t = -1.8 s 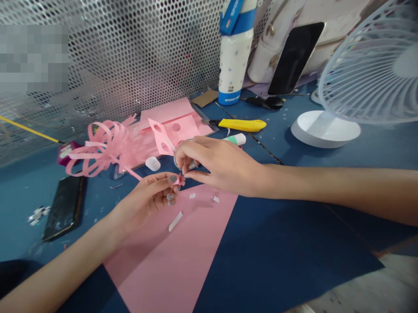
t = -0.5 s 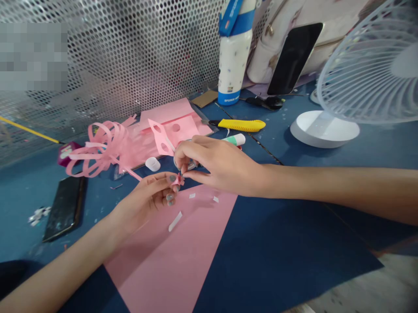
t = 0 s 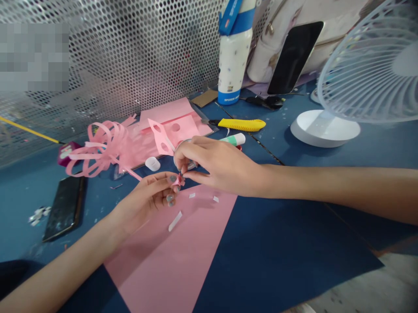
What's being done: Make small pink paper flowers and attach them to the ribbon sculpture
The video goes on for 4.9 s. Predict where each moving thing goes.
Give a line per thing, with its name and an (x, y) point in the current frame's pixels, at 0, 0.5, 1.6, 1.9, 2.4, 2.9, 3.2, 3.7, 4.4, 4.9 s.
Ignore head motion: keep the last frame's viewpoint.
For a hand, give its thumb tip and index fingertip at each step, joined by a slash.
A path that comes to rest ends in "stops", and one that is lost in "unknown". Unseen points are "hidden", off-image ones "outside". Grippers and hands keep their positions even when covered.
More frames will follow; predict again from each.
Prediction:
small pink paper flower: (179, 181) (180, 182) (169, 181) (169, 179) (169, 179) (169, 180) (168, 180) (168, 179) (157, 180) (160, 183)
left hand: (180, 180)/(179, 182) (180, 181)/(181, 183) (170, 179)/(168, 181) (167, 179)/(166, 180) (167, 179)/(166, 180) (170, 179)/(167, 181) (169, 179)/(167, 180) (169, 179)/(167, 180) (156, 180)/(159, 179) (159, 182)/(161, 181)
right hand: (188, 170)/(184, 170) (187, 174)/(183, 173) (194, 171)/(182, 174) (194, 174)/(176, 178) (194, 173)/(175, 176) (195, 171)/(176, 177) (197, 170)/(176, 177) (195, 172)/(173, 176) (196, 175)/(168, 179) (196, 171)/(169, 169)

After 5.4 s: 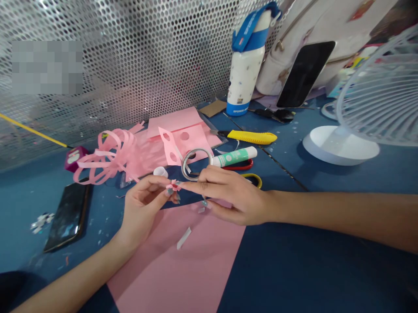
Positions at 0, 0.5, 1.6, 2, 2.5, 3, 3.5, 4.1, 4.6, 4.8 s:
small pink paper flower: (174, 186) (173, 186) (178, 188) (179, 196) (185, 194) stops
left hand: (174, 188)/(171, 184) (174, 189)/(170, 184) (176, 190)/(175, 188) (178, 197)/(180, 196) (171, 187)/(180, 185) (185, 207)/(202, 185) (189, 187)/(188, 185) (206, 187)/(199, 198) (190, 183)/(195, 184) (190, 183)/(194, 187)
right hand: (205, 199)/(179, 188) (203, 201)/(178, 188) (205, 193)/(179, 176) (204, 177)/(192, 174) (200, 175)/(193, 175) (197, 176)/(191, 173) (196, 176)/(191, 174) (204, 168)/(197, 172) (199, 171)/(197, 173) (197, 177)/(200, 177)

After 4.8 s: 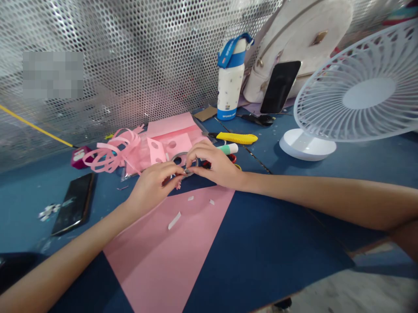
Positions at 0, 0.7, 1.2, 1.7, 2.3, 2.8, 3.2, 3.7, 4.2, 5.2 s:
small piece of white tape: hidden (186, 173) (188, 173) (184, 181) (182, 183) (180, 186) (182, 179) (184, 173) (179, 180) (179, 184)
left hand: (181, 174)/(185, 178) (171, 181)/(178, 178) (173, 186)/(177, 188) (174, 185)/(173, 185) (173, 185)/(172, 186) (172, 184)/(172, 186) (172, 183)/(172, 185) (176, 188)/(178, 184) (174, 185)/(175, 181) (175, 189)/(177, 187)
right hand: (186, 169)/(189, 169) (187, 169)/(190, 170) (187, 171)/(189, 172) (186, 178)/(189, 179) (185, 179)/(187, 181) (183, 184)/(184, 186) (180, 183)/(186, 179) (186, 184)/(188, 172) (182, 180)/(184, 181) (179, 185)/(185, 184)

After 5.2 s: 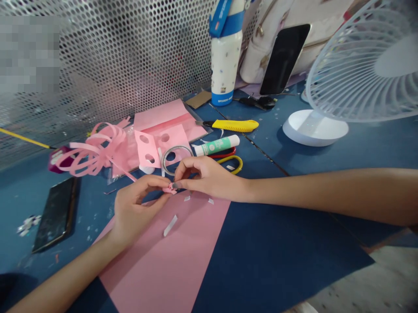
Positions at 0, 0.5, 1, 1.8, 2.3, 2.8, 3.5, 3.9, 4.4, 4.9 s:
small pink paper flower: (170, 189) (171, 195) (170, 188) (176, 187) (174, 185) (173, 184) (166, 181) (162, 184) (158, 188) (158, 187)
left hand: (168, 190)/(169, 189) (172, 195)/(171, 194) (169, 190)/(169, 187) (170, 186)/(169, 183) (175, 190)/(167, 187) (172, 185)/(173, 183) (166, 184)/(164, 182) (161, 185)/(161, 182) (162, 187)/(158, 184) (162, 188)/(157, 184)
right hand: (172, 188)/(178, 185) (174, 194)/(178, 183) (177, 188)/(179, 186) (181, 187)/(181, 184) (183, 185)/(182, 182) (180, 183)/(179, 182) (179, 174)/(176, 178) (181, 169)/(178, 174) (181, 166)/(181, 171) (185, 169)/(179, 174)

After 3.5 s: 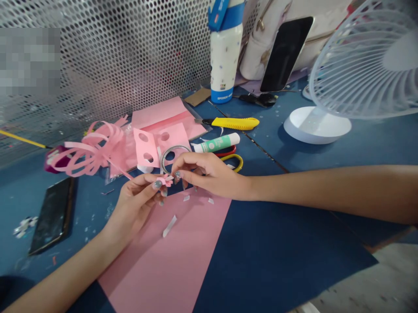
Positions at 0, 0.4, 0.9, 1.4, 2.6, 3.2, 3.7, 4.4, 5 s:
small pink paper flower: (165, 181) (161, 184) (157, 188) (157, 188) (168, 189) stops
left hand: (164, 184)/(162, 182) (160, 186)/(160, 182) (161, 187)/(156, 185) (160, 188)/(156, 185) (168, 186)/(168, 193) (168, 187)/(168, 193) (167, 188)/(166, 191) (170, 188)/(169, 191) (170, 190)/(168, 195)
right hand: (178, 173)/(176, 178) (180, 168)/(178, 174) (180, 165)/(180, 170) (185, 168)/(178, 174) (169, 177)/(175, 189) (168, 181)/(175, 190) (176, 177)/(171, 187) (174, 178)/(177, 188) (176, 177)/(178, 184)

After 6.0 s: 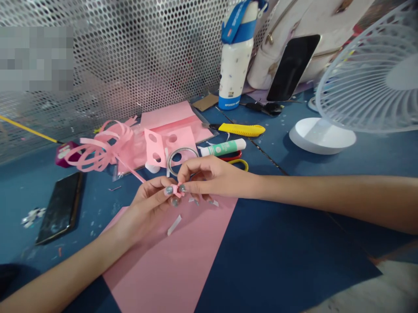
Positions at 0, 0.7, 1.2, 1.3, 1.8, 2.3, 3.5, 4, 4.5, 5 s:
left hand: (176, 188)/(174, 193) (178, 187)/(177, 189) (176, 186)/(175, 189) (176, 186)/(175, 188) (174, 185)/(175, 188) (175, 185)/(174, 185) (176, 184)/(173, 189) (182, 186)/(175, 191) (184, 188)/(177, 193) (178, 187)/(173, 189)
right hand: (177, 194)/(183, 189) (188, 192)/(186, 193) (184, 189)/(184, 190) (183, 189)/(185, 187) (182, 182)/(182, 189) (184, 181)/(181, 184) (183, 182)/(185, 188) stops

